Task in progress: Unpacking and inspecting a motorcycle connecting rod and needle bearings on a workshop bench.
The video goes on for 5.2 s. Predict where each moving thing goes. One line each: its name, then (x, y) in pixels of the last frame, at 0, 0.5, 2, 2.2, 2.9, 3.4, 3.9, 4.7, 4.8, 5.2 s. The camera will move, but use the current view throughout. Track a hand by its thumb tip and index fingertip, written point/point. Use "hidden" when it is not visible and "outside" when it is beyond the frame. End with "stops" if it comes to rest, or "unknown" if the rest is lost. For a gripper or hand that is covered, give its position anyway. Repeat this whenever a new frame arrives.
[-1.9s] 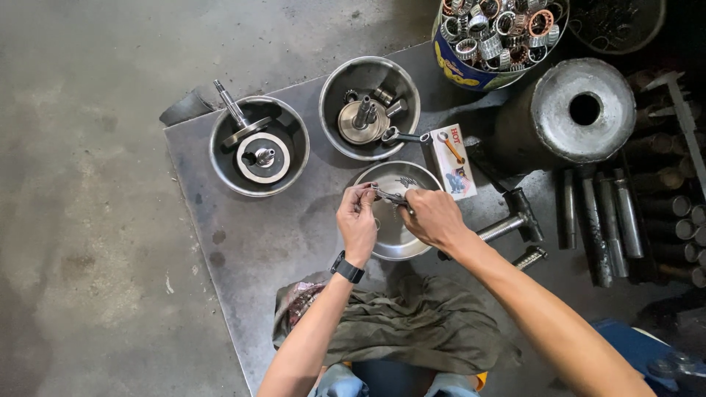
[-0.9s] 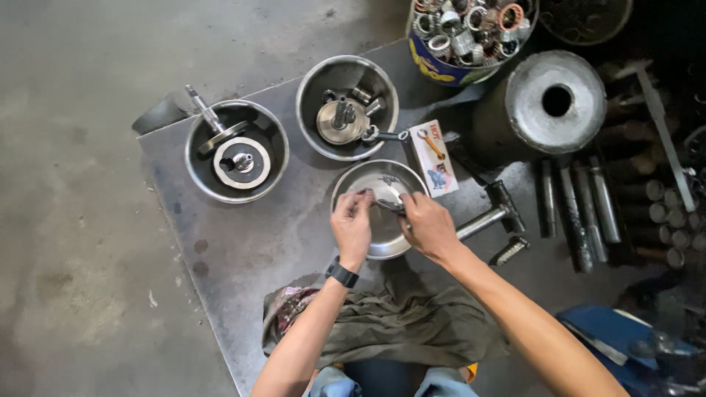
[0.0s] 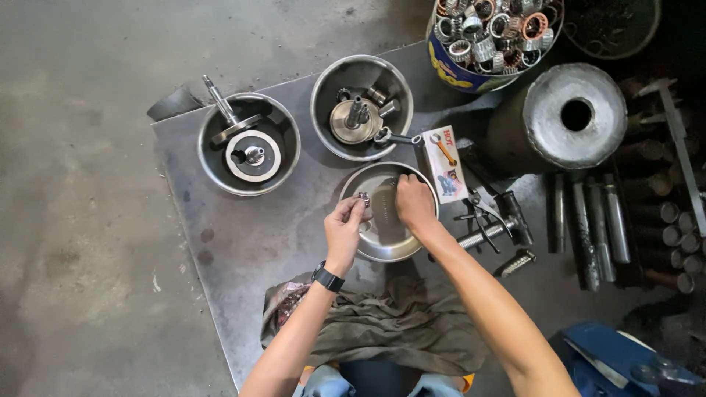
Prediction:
left hand: (360, 202)/(364, 198) (366, 204)/(371, 196) (359, 202)/(363, 193) (365, 204)/(369, 196) (362, 205)/(367, 197) (361, 206)/(365, 198) (358, 206)/(364, 197) (361, 204)/(365, 197) (362, 204)/(367, 197) (372, 210)/(375, 201)
right hand: (403, 189)/(404, 184) (396, 186)/(402, 185) (376, 194)/(390, 189) (390, 195)/(389, 193) (392, 188)/(393, 182) (391, 191)/(394, 185) (400, 184)/(402, 184) (387, 190)/(395, 180) (389, 190)/(391, 184) (380, 203)/(383, 197)

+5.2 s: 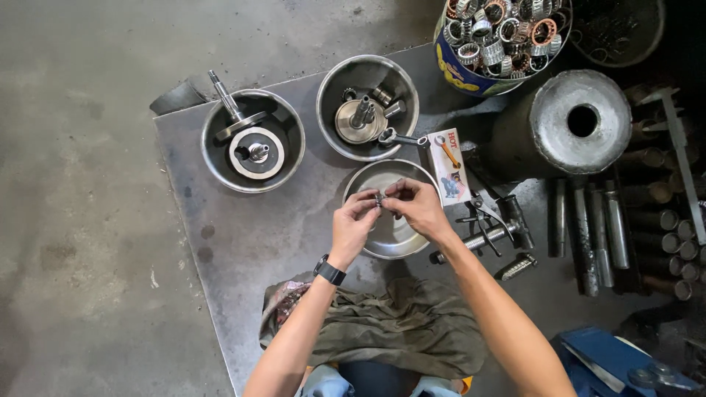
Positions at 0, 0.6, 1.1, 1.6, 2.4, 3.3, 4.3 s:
right hand: (385, 202)/(388, 196) (401, 199)/(401, 195) (395, 202)/(391, 198) (403, 188)/(401, 189) (405, 198)/(409, 192) (405, 196)/(408, 192) (407, 198)/(413, 198)

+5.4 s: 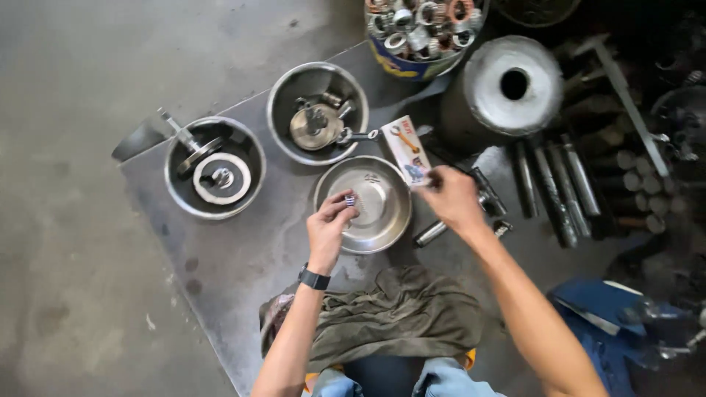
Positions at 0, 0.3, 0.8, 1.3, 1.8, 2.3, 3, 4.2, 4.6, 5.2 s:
black-handled metal pliers: (477, 196) (452, 194) (378, 209) (373, 209) (369, 209) (364, 209) (365, 213) (445, 203) stops
left hand: (352, 211)/(355, 203) (350, 204)/(356, 196) (342, 203)/(350, 200) (345, 205)/(349, 204) (340, 203)/(343, 203) (338, 200)/(341, 200) (340, 200)/(343, 206) (338, 206)/(344, 201) (352, 209)/(356, 197) (353, 211)/(356, 200)
right hand: (415, 189)/(427, 176) (452, 204)/(463, 194) (384, 221)/(384, 209) (375, 220)/(385, 213) (372, 218)/(383, 214) (368, 218)/(378, 209) (369, 220)/(381, 215) (385, 187)/(387, 184) (374, 191)/(371, 188) (383, 182)/(382, 177)

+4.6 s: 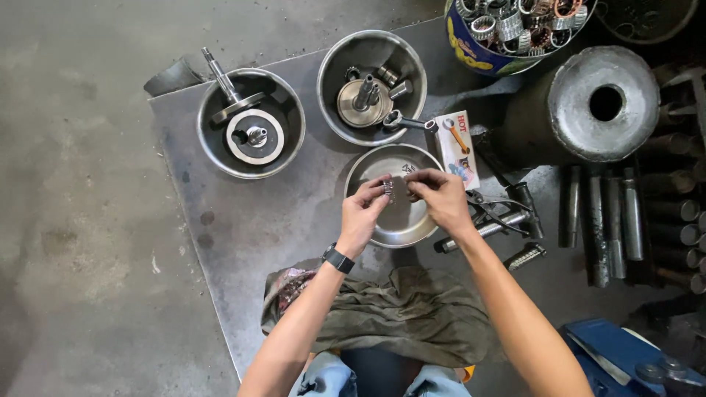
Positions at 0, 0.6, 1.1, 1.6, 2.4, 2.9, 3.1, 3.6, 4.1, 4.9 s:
small silver needle bearing cage: (387, 187) (387, 188) (383, 185) (388, 188) (375, 195) (375, 194) (376, 191) (380, 186) stops
left hand: (385, 197)/(391, 186) (385, 199)/(391, 188) (382, 194)/(385, 186) (387, 199)/(392, 190) (374, 205)/(378, 198) (374, 204)/(379, 196) (373, 200)/(378, 192) (379, 198)/(383, 189) stops
right hand: (412, 183)/(409, 178) (423, 176)/(423, 170) (412, 188)/(418, 184) (396, 193)/(396, 190) (409, 179)/(411, 176) (409, 190)/(415, 185) (406, 189)/(416, 178) (394, 191)/(391, 186) (389, 177)/(390, 176) (393, 189)/(390, 184)

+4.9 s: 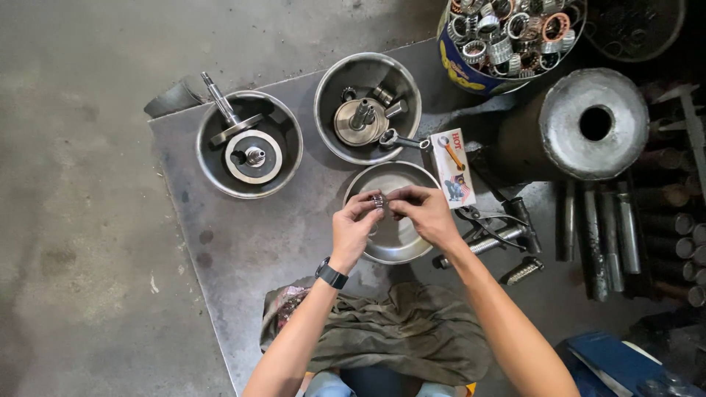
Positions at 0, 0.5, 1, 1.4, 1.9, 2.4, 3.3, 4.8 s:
black-handled metal pliers: (485, 224) (485, 224) (485, 224) (485, 224) (485, 224) (496, 252) (397, 218) (389, 219)
left hand: (381, 212)/(382, 202) (378, 211)/(383, 202) (378, 210)/(381, 202) (383, 216)/(385, 203) (385, 217)/(390, 207) (379, 207)/(386, 201) (370, 206)/(376, 201) (366, 202)/(366, 207)
right hand: (393, 204)/(390, 199) (424, 183)/(426, 177) (409, 191)/(411, 187) (396, 206)/(392, 203) (434, 209)/(443, 197) (508, 263)/(494, 250) (401, 226)/(412, 216) (391, 227)/(402, 220)

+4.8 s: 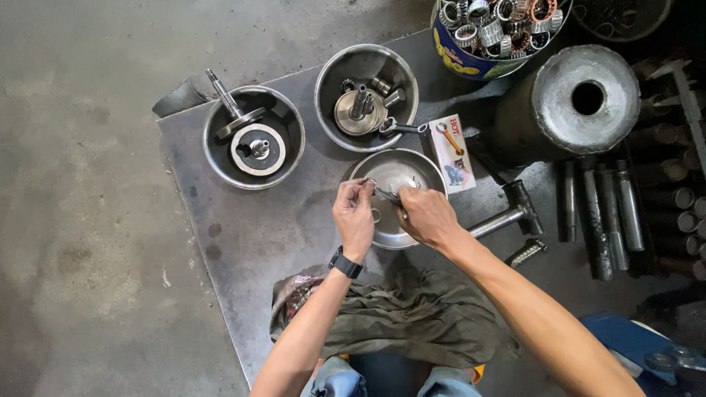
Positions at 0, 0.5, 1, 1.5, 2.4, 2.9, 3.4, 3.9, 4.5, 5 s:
small silver needle bearing cage: (370, 185) (376, 181) (375, 183) (381, 188) (383, 188) (386, 192) (393, 193) (385, 192) (389, 194) (381, 191)
black-handled metal pliers: (393, 198) (508, 192) (486, 192) stops
left hand: (370, 184)/(371, 190) (379, 192)/(379, 187) (374, 190)/(378, 187) (380, 199)/(386, 187) (381, 198)/(388, 188) (385, 201)/(390, 192) (391, 205)/(396, 195) (385, 203)/(388, 193) (387, 206)/(391, 196) (382, 203)/(385, 194)
right hand: (395, 208)/(406, 201) (501, 199)/(513, 195) (427, 190)/(426, 184) (410, 185)/(413, 182) (426, 209)/(422, 209) (413, 191)/(408, 187) (399, 197)/(402, 191) (412, 197)/(420, 188) (395, 198)/(397, 196) (417, 179)/(420, 185)

